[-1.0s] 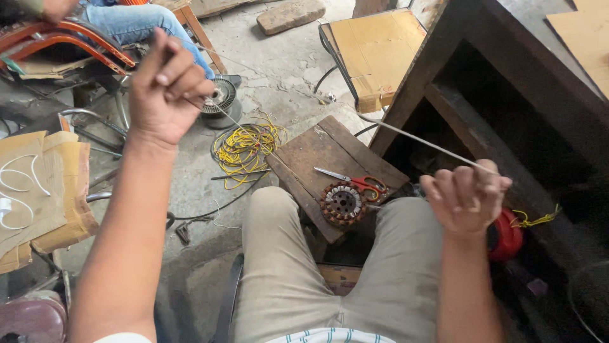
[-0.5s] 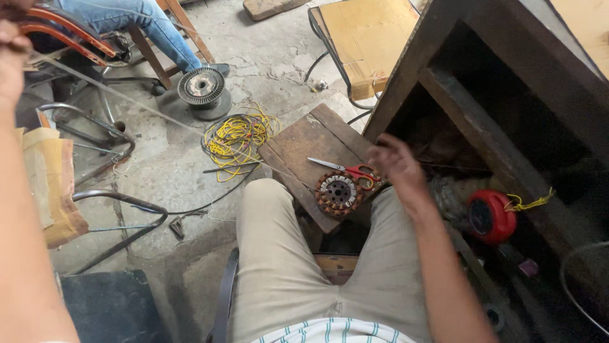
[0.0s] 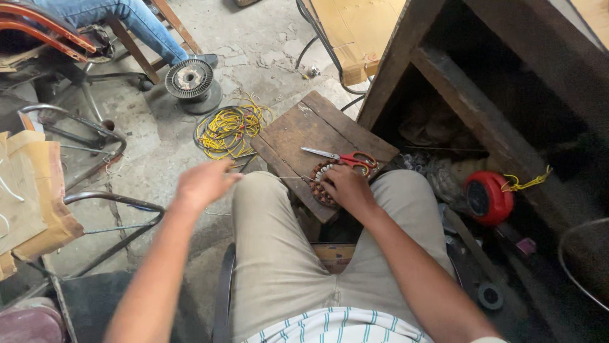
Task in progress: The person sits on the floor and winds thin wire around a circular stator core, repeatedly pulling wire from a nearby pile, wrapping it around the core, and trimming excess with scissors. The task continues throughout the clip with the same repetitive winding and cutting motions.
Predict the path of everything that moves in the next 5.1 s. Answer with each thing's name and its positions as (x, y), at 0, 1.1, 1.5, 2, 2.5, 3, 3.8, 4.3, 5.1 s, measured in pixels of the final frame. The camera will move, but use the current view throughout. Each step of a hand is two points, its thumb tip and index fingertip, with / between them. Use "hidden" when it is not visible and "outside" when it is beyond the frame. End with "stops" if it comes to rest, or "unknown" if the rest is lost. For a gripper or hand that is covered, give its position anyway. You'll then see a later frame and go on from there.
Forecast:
thin white string: (271, 177) (315, 173) (324, 168) (302, 172) (303, 156) (384, 68) (279, 175) (296, 182) (284, 180)
copper-wound stator core: (328, 183) (329, 187) (331, 187) (331, 185) (341, 180) (341, 180) (331, 176) (332, 185) (332, 185)
left hand: (239, 178)/(229, 163) (319, 167)/(310, 169) (323, 172)/(317, 174) (265, 130)/(284, 163) (241, 105)/(243, 145) (119, 12)/(109, 63) (174, 176)/(159, 187) (278, 175)/(282, 174) (257, 168)/(267, 161)
right hand: (323, 184)/(326, 180) (323, 183)/(328, 173) (324, 167)/(325, 163) (330, 169)/(321, 186) (370, 188)/(365, 194) (528, 91)/(500, 129) (333, 198)/(330, 190) (355, 193)/(352, 185) (607, 41)/outside

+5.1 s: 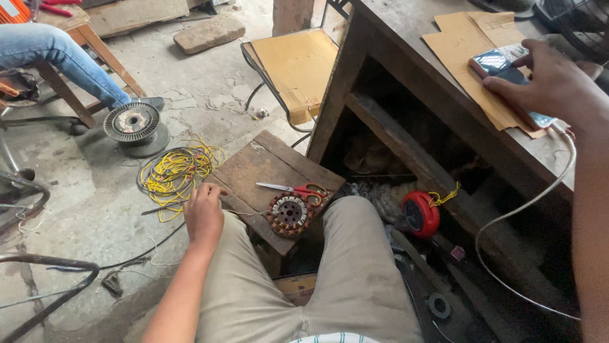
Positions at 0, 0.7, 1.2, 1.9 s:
left hand: (215, 202)/(224, 194) (215, 201)/(226, 194) (219, 200)/(226, 195) (230, 203)/(239, 198)
right hand: (488, 88)/(533, 50) (493, 85)/(530, 57) (495, 134)/(480, 114) (466, 287)/(465, 301)

